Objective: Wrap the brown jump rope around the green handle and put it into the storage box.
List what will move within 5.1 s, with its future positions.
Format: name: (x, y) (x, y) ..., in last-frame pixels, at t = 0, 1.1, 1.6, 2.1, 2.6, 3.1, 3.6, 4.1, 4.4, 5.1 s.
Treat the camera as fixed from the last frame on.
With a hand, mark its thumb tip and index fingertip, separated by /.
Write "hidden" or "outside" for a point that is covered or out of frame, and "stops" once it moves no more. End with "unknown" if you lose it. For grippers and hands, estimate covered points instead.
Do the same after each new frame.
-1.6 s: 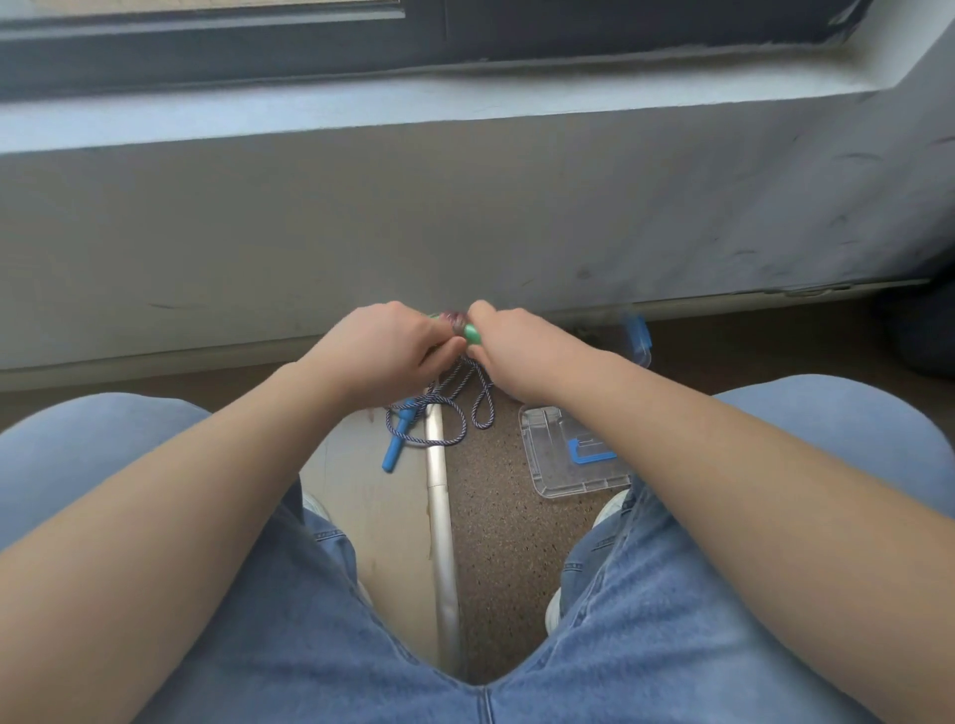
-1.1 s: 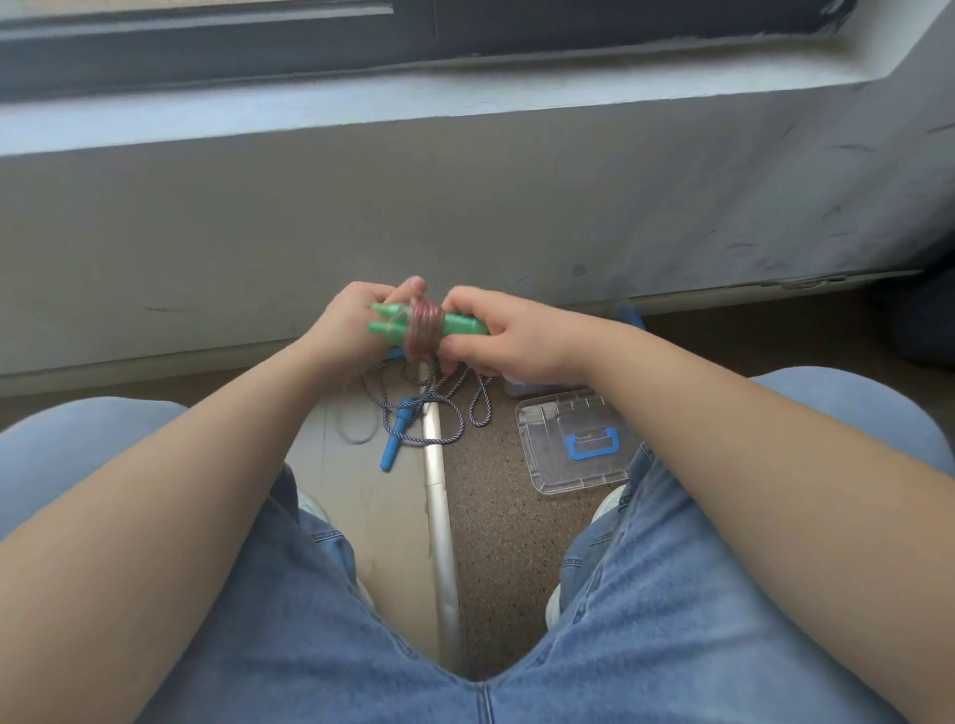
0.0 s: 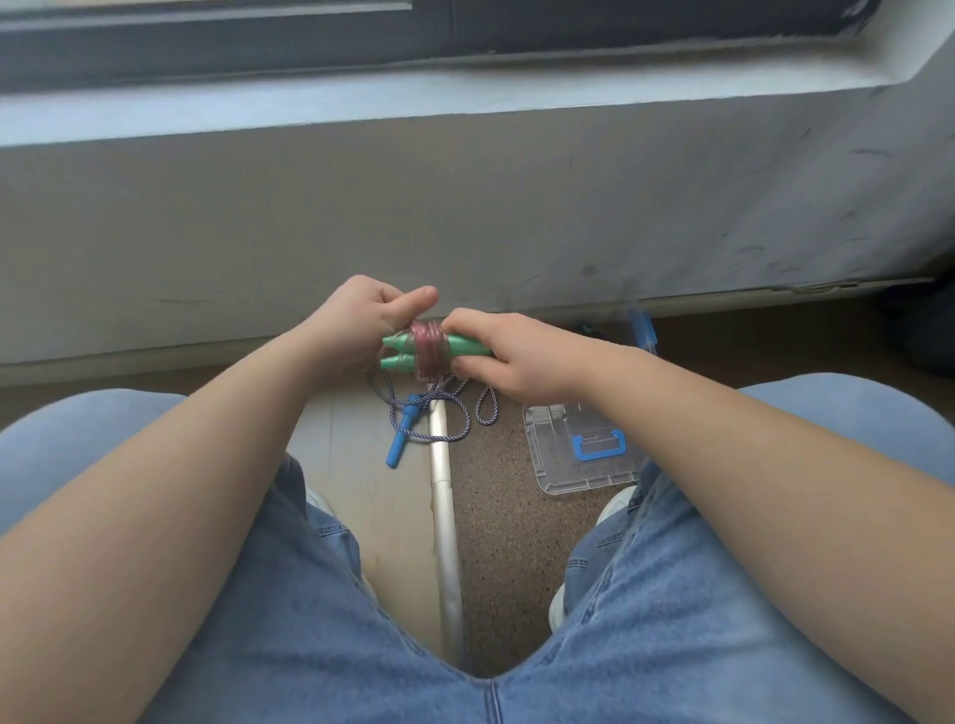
brown jump rope with green handles: (430, 349) (476, 310) (474, 307) (488, 316) (486, 311) (490, 319) (477, 306) (476, 297) (476, 295) (492, 273)
left hand: (440, 288)/(388, 329) (460, 297)/(465, 297) (432, 256)/(442, 254) (457, 255)/(475, 243) (468, 273)/(465, 260) (463, 292)/(474, 266) (458, 281)/(458, 265) (450, 282)/(452, 269) (448, 275)/(435, 268) (459, 268)/(465, 254)
right hand: (454, 361)/(450, 350) (453, 313)/(449, 276) (456, 295)/(453, 282) (470, 285)/(468, 286) (476, 279)/(472, 276) (480, 292)/(485, 289) (469, 291)/(471, 286) (465, 297)/(466, 297) (460, 297)/(459, 288) (471, 281)/(470, 260)

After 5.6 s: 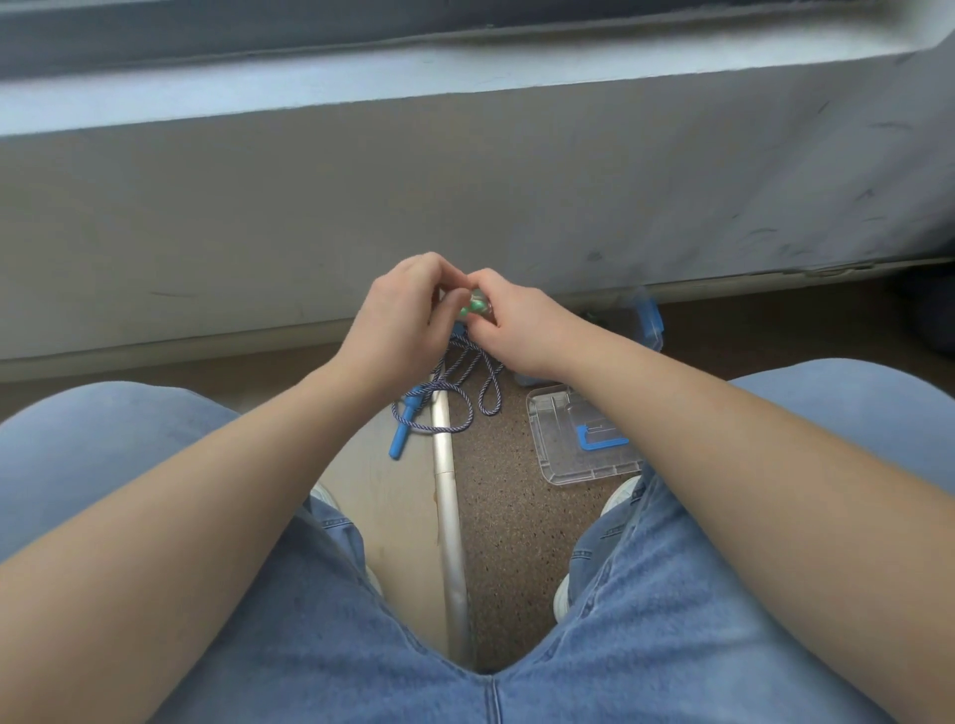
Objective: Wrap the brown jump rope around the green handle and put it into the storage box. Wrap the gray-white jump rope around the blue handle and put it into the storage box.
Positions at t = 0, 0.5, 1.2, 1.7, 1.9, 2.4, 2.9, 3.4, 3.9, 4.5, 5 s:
brown jump rope with green handles: (477, 305) (497, 328) (503, 301) (561, 313) (574, 322) (578, 335) (578, 335) (578, 335) (578, 335) (578, 335) hidden
gray-white jump rope with blue handles: (443, 388) (443, 388) (443, 388) (443, 388) (443, 388) (443, 388) (413, 311) (407, 325) (403, 294) (369, 280) hidden
left hand: (456, 288)/(458, 289) (476, 351)/(480, 347) (463, 284)/(477, 277) (488, 311)/(479, 297) (487, 318)/(482, 307) (443, 348)/(449, 342) (417, 396)/(406, 387) (407, 408)/(401, 382) (402, 387)/(399, 373) (392, 356)/(387, 309) (412, 315)/(364, 352)
right hand: (468, 312)/(463, 293) (486, 334)/(508, 327) (491, 297)/(495, 297) (549, 294)/(556, 292) (565, 305)/(580, 294) (473, 336)/(466, 334) (455, 337)/(450, 326) (445, 351)/(441, 339) (448, 331)/(447, 323) (473, 324)/(430, 316) (501, 293)/(472, 288)

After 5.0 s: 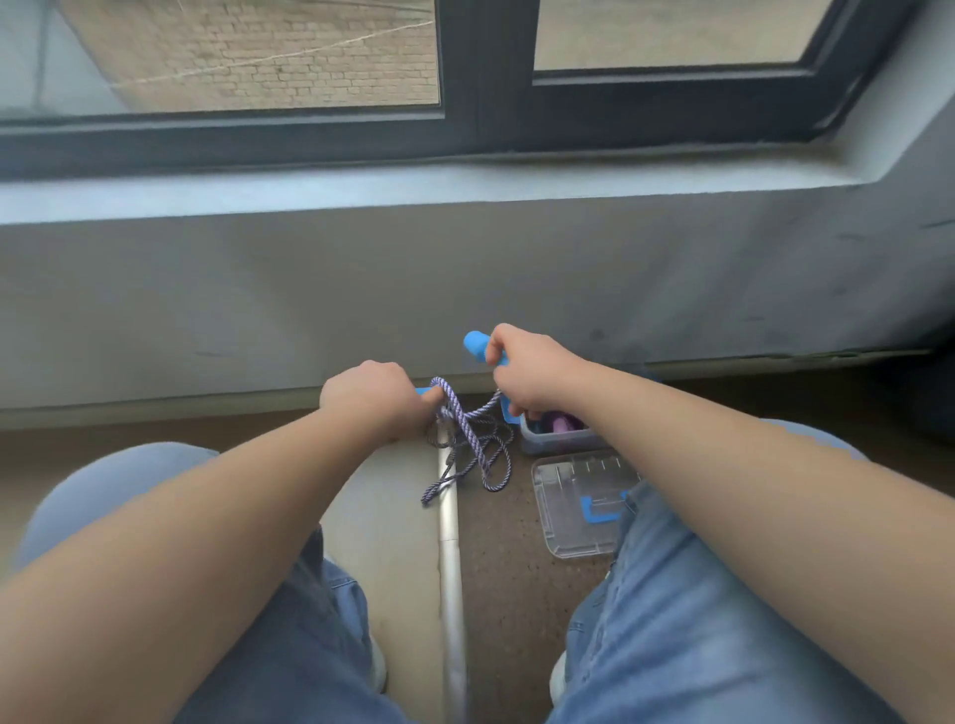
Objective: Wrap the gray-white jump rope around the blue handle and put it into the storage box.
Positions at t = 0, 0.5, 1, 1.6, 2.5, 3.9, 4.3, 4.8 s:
gray-white jump rope with blue handles: (466, 411) (461, 383) (480, 339) (483, 338) (456, 414) (460, 435) (472, 352) (510, 381)
left hand: (438, 382)/(392, 413) (444, 335)/(454, 364) (438, 302)/(447, 312) (450, 335)/(463, 336) (483, 363)/(424, 385) (486, 349)/(434, 378) (474, 365)/(464, 353) (516, 403)/(462, 398)
right hand: (519, 367)/(493, 361) (494, 353)/(496, 359) (481, 326)/(481, 340) (482, 370)/(493, 362) (494, 428)/(493, 415) (498, 443)/(495, 433) (488, 395)/(499, 381) (540, 404)/(536, 392)

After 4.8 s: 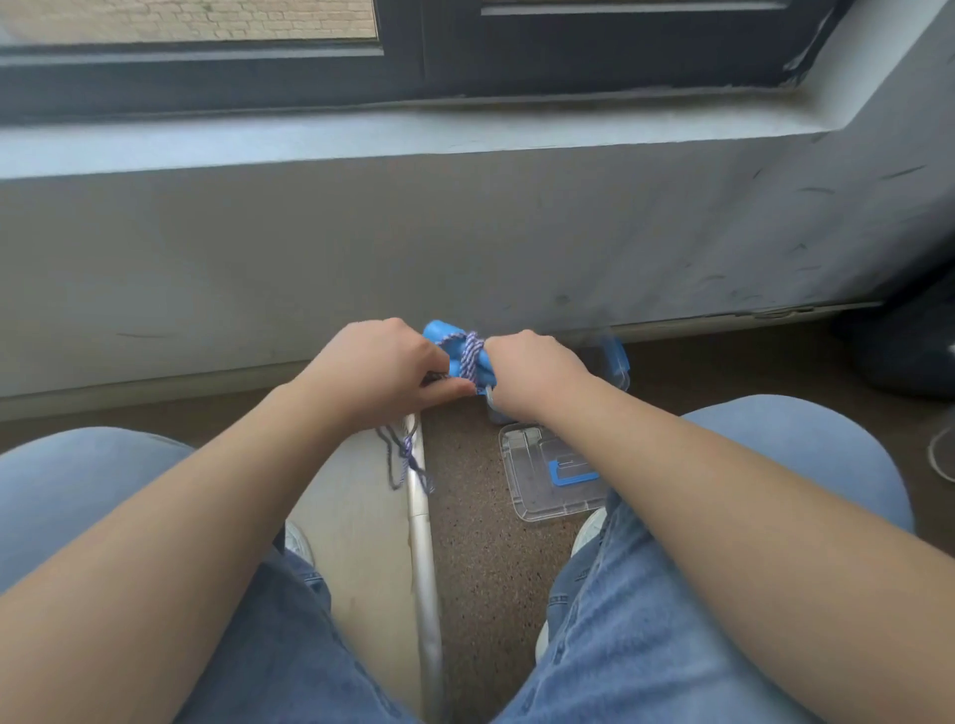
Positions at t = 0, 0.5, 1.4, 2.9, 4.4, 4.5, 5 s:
gray-white jump rope with blue handles: (466, 355) (410, 370) (414, 420) (437, 322) (468, 297) (462, 311) (453, 397)
left hand: (472, 378)/(414, 375) (416, 342)/(398, 344) (439, 322)/(375, 356) (401, 347)/(403, 349) (451, 343)/(449, 375) (456, 370)/(438, 389) (426, 356)/(444, 352)
right hand: (500, 377)/(496, 364) (435, 394)/(448, 383) (452, 422)/(461, 414) (450, 374)/(454, 363) (479, 334)/(482, 327) (484, 346)/(489, 334) (492, 400)/(494, 391)

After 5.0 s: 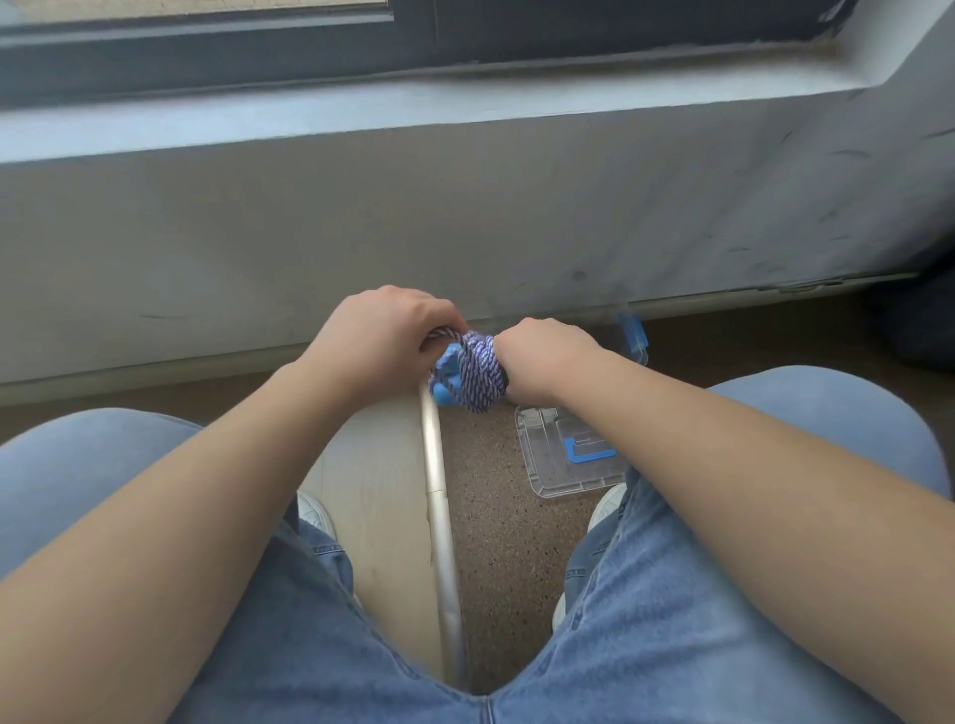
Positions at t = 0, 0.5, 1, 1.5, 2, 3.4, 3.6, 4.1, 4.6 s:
gray-white jump rope with blue handles: (470, 372) (443, 423) (442, 346) (454, 309) (466, 292) (474, 282) (468, 290) (477, 293) (500, 311)
left hand: (443, 330)/(461, 326) (429, 343)/(433, 337) (408, 367)/(410, 365) (440, 339)/(458, 336) (430, 287)/(433, 293) (413, 241)/(408, 245) (428, 263)/(417, 262) (428, 272)/(443, 264) (455, 301)/(460, 292)
right hand: (509, 375)/(511, 366) (484, 418)/(486, 409) (463, 388)/(470, 379) (452, 369)/(451, 287) (462, 353)/(453, 313) (487, 324)/(491, 269) (489, 329)/(491, 266) (453, 346)/(462, 261) (467, 323)/(463, 296)

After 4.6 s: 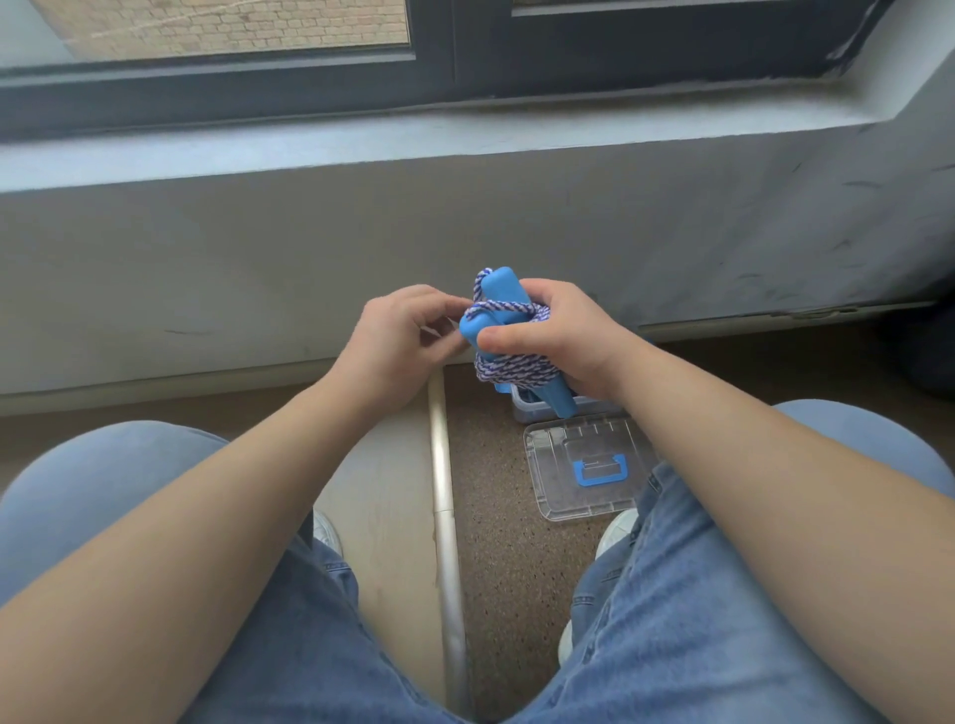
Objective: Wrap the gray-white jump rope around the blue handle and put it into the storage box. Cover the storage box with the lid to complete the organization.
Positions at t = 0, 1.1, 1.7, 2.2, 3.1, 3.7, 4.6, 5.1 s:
gray-white jump rope with blue handles: (510, 337) (487, 343) (506, 350) (513, 358) (549, 339) (550, 354) stops
clear lid with blue handle: (592, 467) (592, 467) (592, 467) (592, 467) (592, 467) (592, 467) (594, 462) (572, 465)
left hand: (468, 327)/(472, 318) (466, 283)/(468, 287) (487, 298)/(485, 301) (499, 299)/(499, 283) (519, 355)/(514, 344) (516, 360)/(525, 353) (544, 441)/(522, 438) (528, 452)/(502, 444)
right hand: (479, 349)/(475, 322) (466, 362)/(478, 304) (487, 370)/(505, 330) (500, 361)/(512, 303) (545, 316)/(577, 294) (572, 332)/(586, 332) (634, 455)/(663, 428) (634, 452)/(657, 440)

